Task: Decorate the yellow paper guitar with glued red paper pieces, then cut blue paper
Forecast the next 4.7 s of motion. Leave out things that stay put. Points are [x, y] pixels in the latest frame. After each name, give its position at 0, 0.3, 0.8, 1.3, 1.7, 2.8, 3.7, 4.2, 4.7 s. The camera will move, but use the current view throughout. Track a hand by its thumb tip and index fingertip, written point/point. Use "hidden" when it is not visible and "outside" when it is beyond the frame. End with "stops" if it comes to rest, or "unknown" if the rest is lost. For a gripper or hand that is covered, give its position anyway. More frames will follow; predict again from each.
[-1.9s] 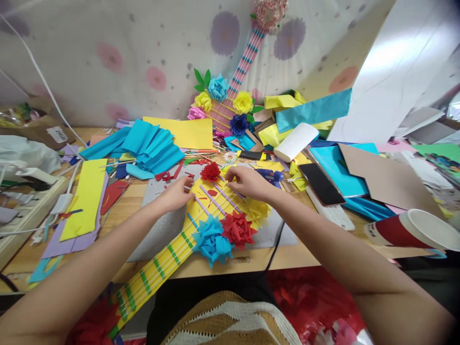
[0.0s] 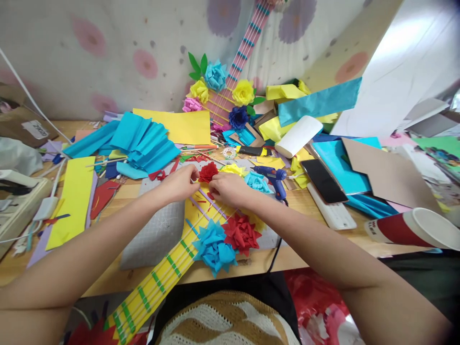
small red paper piece: [211, 196] [213, 195] [216, 185] [211, 187] stops
left hand: [197, 184]/[196, 180] [198, 190]/[200, 185] [212, 187]/[210, 187] [211, 195]/[207, 189] [214, 189]/[206, 181] [214, 185]/[201, 177] [212, 185]/[199, 175] stops
right hand: [213, 191]/[213, 193] [215, 192]/[215, 193] [220, 187]/[217, 187] [213, 187]/[212, 184] [213, 186]/[214, 185] [216, 185]/[212, 189] stops

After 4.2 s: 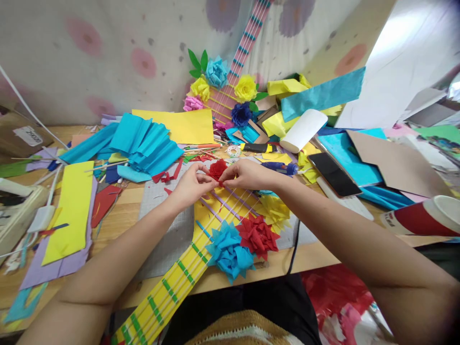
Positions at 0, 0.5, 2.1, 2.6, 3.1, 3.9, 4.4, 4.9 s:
blue hot glue gun: [282, 168] [282, 168] [282, 168] [282, 170] [289, 132] [245, 165] stops
small red paper piece: [219, 183] [217, 183] [203, 167] [201, 164] [200, 163] [208, 167] stops
left hand: [223, 183]/[207, 173] [220, 186]/[207, 174] [201, 165]/[198, 163] [202, 162]/[198, 160] [203, 164]/[199, 166] [208, 169]/[203, 170] stops
right hand: [226, 184]/[219, 186] [226, 183]/[218, 186] [289, 142]/[283, 134] [277, 181]/[278, 179] [275, 145]/[276, 146] [239, 175]/[243, 170] stops

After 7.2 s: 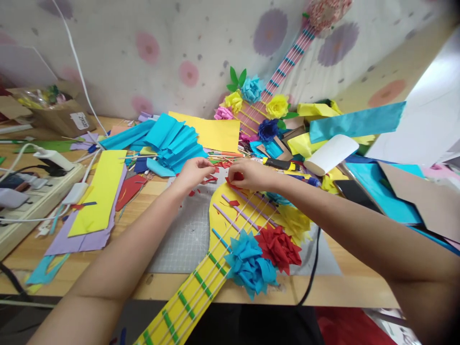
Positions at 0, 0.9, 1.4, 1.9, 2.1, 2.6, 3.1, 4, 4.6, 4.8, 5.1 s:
small red paper piece: [216, 170] [213, 167] [226, 166] [239, 171] [242, 174] [243, 174] [241, 174] hidden hidden hidden hidden
left hand: [218, 170]/[214, 170] [213, 166]/[210, 166] [227, 168]/[223, 168] [237, 172]/[236, 171] [238, 174]/[238, 173] [246, 164]/[241, 176] [246, 157]/[243, 177] [218, 150]/[211, 149] [225, 164]/[222, 160] [224, 170]/[222, 165] [222, 174]/[219, 169]
right hand: [234, 181]/[232, 184] [229, 185]/[226, 184] [244, 180]/[240, 183] [248, 180]/[245, 182] [248, 179]/[245, 182] [248, 179]/[246, 182] [246, 180]/[244, 183] [257, 189]/[254, 190] [240, 202]/[239, 202] stops

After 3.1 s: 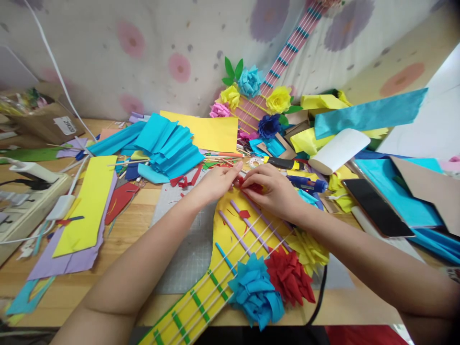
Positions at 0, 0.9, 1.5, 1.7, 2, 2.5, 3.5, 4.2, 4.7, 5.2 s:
small red paper piece: [244, 214] [244, 214] [239, 216] [239, 217] [240, 215] [241, 216] [241, 213] [240, 206] [234, 189] [236, 194]
left hand: [244, 162]/[242, 183] [213, 155]/[205, 154] [221, 171]/[217, 167] [220, 177]/[217, 173] [218, 182]/[214, 178] [221, 193]/[219, 190] [234, 212]/[231, 208] [233, 202]/[230, 201] [233, 184]/[226, 185] [234, 192]/[229, 192]
right hand: [245, 188]/[243, 191] [257, 199]/[255, 199] [239, 212]/[239, 211] [238, 213]/[239, 212] [239, 210]/[239, 213] [245, 209]/[240, 212] [245, 209]/[240, 208] [242, 211]/[240, 205] [282, 175]/[281, 165] [305, 197]/[308, 193]

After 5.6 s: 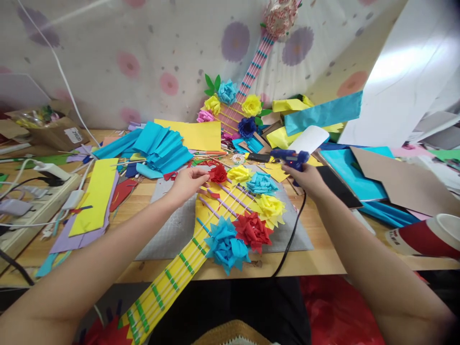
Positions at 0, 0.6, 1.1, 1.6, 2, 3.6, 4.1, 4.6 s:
blue hot glue gun: [290, 157] [255, 169] [249, 170] [250, 169] [248, 169] [290, 172] [277, 171] [281, 188]
left hand: [213, 176]/[211, 177] [218, 180]/[216, 182] [218, 180]/[215, 182] [218, 180]/[214, 183] [218, 181]/[216, 183] [208, 170]/[205, 158] [211, 170]/[208, 156] [213, 177]/[214, 158]
right hand: [280, 168]/[286, 171] [251, 180]/[250, 175] [245, 181]/[246, 177] [246, 180]/[244, 176] [244, 180]/[244, 175] [282, 178]/[287, 184] [270, 177]/[276, 180] [232, 171]/[234, 158]

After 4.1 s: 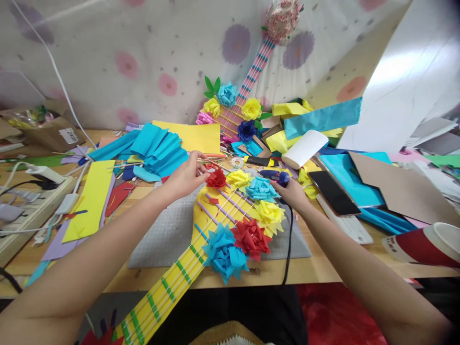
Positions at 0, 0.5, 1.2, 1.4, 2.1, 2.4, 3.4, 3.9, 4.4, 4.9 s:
blue hot glue gun: [277, 176] [277, 189] stops
small red paper piece: [211, 172] [216, 180] [212, 171] [222, 176] [223, 175] [223, 177] [222, 175] [222, 173] hidden hidden
left hand: [210, 176]/[207, 161] [212, 182]/[214, 164] [209, 167]/[210, 169] [222, 169]/[223, 170] [242, 197]/[227, 180] [243, 201]/[228, 183] unknown
right hand: [270, 182]/[276, 185] [232, 178]/[234, 164] [226, 162]/[224, 162] [227, 158]/[227, 157] [216, 166]/[214, 168] [216, 172]/[215, 173] [227, 173]/[214, 173] [232, 167]/[219, 165] [241, 174]/[242, 174] [243, 185]/[244, 187]

